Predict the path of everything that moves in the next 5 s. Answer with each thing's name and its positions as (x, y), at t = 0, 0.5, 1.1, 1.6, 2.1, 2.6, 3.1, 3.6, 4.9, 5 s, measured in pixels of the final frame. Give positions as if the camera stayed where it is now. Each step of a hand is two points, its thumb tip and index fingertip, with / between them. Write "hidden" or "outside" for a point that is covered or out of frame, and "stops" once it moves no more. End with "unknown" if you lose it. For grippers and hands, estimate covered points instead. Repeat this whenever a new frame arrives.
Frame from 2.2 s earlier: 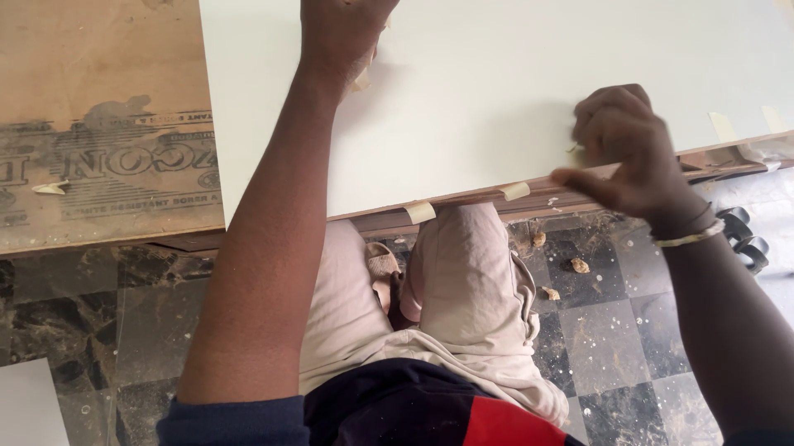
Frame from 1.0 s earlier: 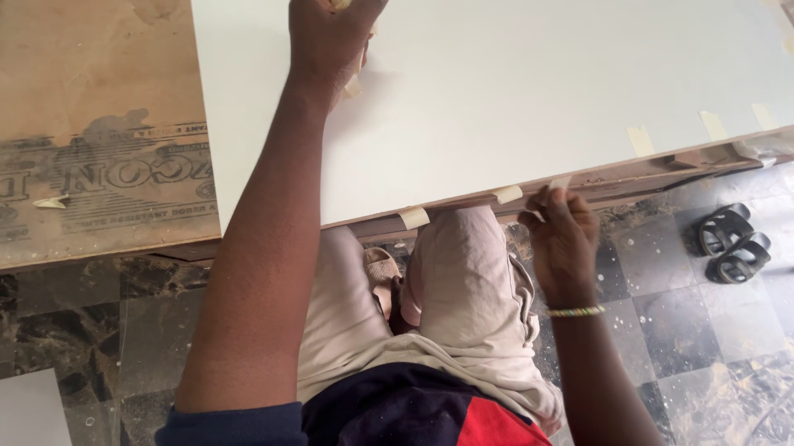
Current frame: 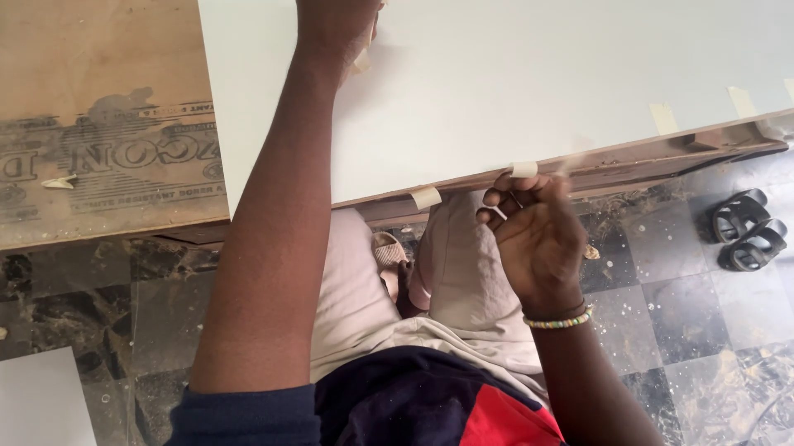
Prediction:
crumpled wad of masking tape: (365, 52) (361, 56) (363, 54) (369, 51) (375, 28) outside outside (378, 2) outside (451, 25)
strip of masking tape: (571, 162) (509, 196) (487, 244) (436, 179) (482, 128) (408, 47) hidden hidden hidden hidden
strip of masking tape: (525, 170) (507, 183) (470, 229) (435, 180) (481, 127) (408, 45) hidden hidden hidden hidden
strip of masking tape: (426, 197) (426, 197) (426, 197) (425, 194) (487, 135) (408, 46) hidden hidden hidden hidden
strip of masking tape: (664, 118) (664, 118) (664, 118) (664, 118) (664, 118) (664, 118) (664, 118) hidden hidden (548, 164)
right hand: (580, 189)/(522, 186) (509, 192)/(516, 204) (473, 237)/(452, 211) (431, 201)/(433, 207) (491, 159)/(510, 161) (403, 49)/outside (618, 175)/(660, 115) (602, 135)/(650, 133) (515, 218)/(510, 218) (540, 197)/(528, 197)

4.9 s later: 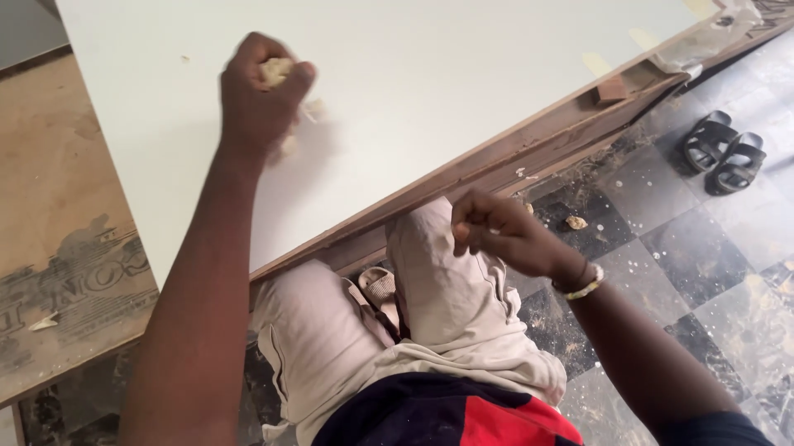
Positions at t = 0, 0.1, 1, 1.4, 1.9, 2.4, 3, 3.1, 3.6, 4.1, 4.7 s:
large white laminated board: (360, 74) (360, 74) (382, 74) (345, 81) (305, 100) (211, 121) (225, 147) stops
crumpled wad of masking tape: (275, 72) (338, 78) (306, 87) (232, 84) (141, 117) outside (337, 47) (330, 49) (322, 48) stops
strip of masking tape: (595, 63) (595, 63) (595, 63) (595, 63) (595, 63) (595, 63) (477, 125) (461, 133) (396, 168) (415, 185) (418, 198)
left hand: (314, 71)/(294, 73) (366, 72)/(355, 71) (342, 84)/(313, 92) (274, 76)/(250, 87) (189, 114)/(171, 124) (56, 176)/(28, 186) (377, 40)/(354, 51) (366, 38)/(346, 53) (358, 35)/(341, 51) stops
right hand: (461, 226)/(460, 227) (466, 205)/(459, 206) (681, 43)/(721, 22) (655, 77)/(685, 58) (617, 101)/(652, 81) (519, 142)/(548, 102) (386, 210)/(400, 151) (384, 210)/(401, 152) (400, 168)/(401, 162) (433, 236)/(435, 228) (418, 214)/(420, 216)

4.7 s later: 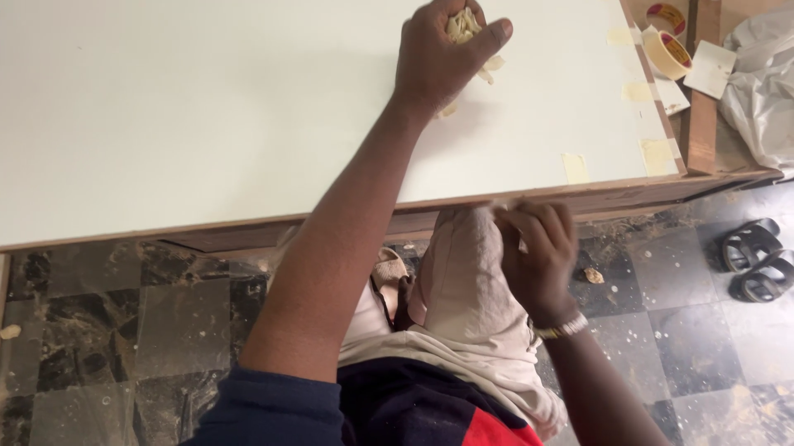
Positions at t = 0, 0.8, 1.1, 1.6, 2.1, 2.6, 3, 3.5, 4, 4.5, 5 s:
crumpled wad of masking tape: (463, 27) (491, 47) (473, 26) (472, 23) (476, 25) (465, 33) (484, 53) (482, 46) stops
strip of masking tape: (500, 204) (517, 92) hidden hidden hidden hidden hidden hidden hidden hidden hidden
strip of masking tape: (574, 167) (574, 167) (574, 167) (580, 172) (586, 177) (547, 153) (506, 127) (483, 103) (489, 100) (486, 103) (483, 103)
left hand: (508, 25)/(480, 35) (552, 72)/(513, 59) (499, 45)/(488, 34) (493, 35)/(496, 17) (493, 41)/(494, 25) (493, 41)/(486, 34) (538, 63)/(500, 61) (518, 68)/(491, 62) stops
right hand: (492, 220)/(494, 222) (551, 132)/(534, 81) (582, 176)/(608, 132) (543, 207)/(585, 170) (596, 174)/(595, 176) (545, 226)/(543, 229) (531, 149)/(531, 134) (633, 153)/(646, 115) (682, 194)/(724, 159) (639, 232)/(690, 158) (597, 209)/(649, 161)

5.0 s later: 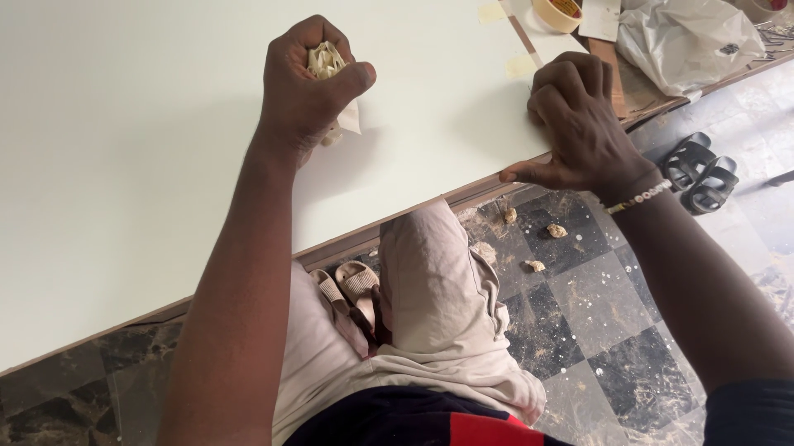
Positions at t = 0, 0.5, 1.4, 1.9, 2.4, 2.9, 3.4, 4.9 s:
large white laminated board: (230, 124) (230, 124) (230, 124) (230, 124) (258, 92) (231, 85) (344, 84) (335, 135)
crumpled wad of masking tape: (325, 62) (325, 62) (323, 66) (341, 70) (276, 163) (120, 241) (16, 97) (191, 81)
strip of masking tape: (549, 127) (546, 125) (522, 175) (428, 157) hidden hidden hidden hidden
left hand: (370, 75)/(344, 72) (369, 74)/(343, 71) (365, 80)/(340, 78) (379, 78)/(364, 44) (333, 139)/(319, 153) (141, 192)/(118, 212) (60, 69)/(27, 80) (240, 70)/(227, 76)
right hand: (505, 186)/(542, 120) (537, 128)/(543, 121) (527, 192)/(522, 195) (467, 176)/(457, 181) (475, 114)/(460, 93) (510, 153)/(524, 157) (431, 319)/(420, 294) (199, 413)/(198, 324)

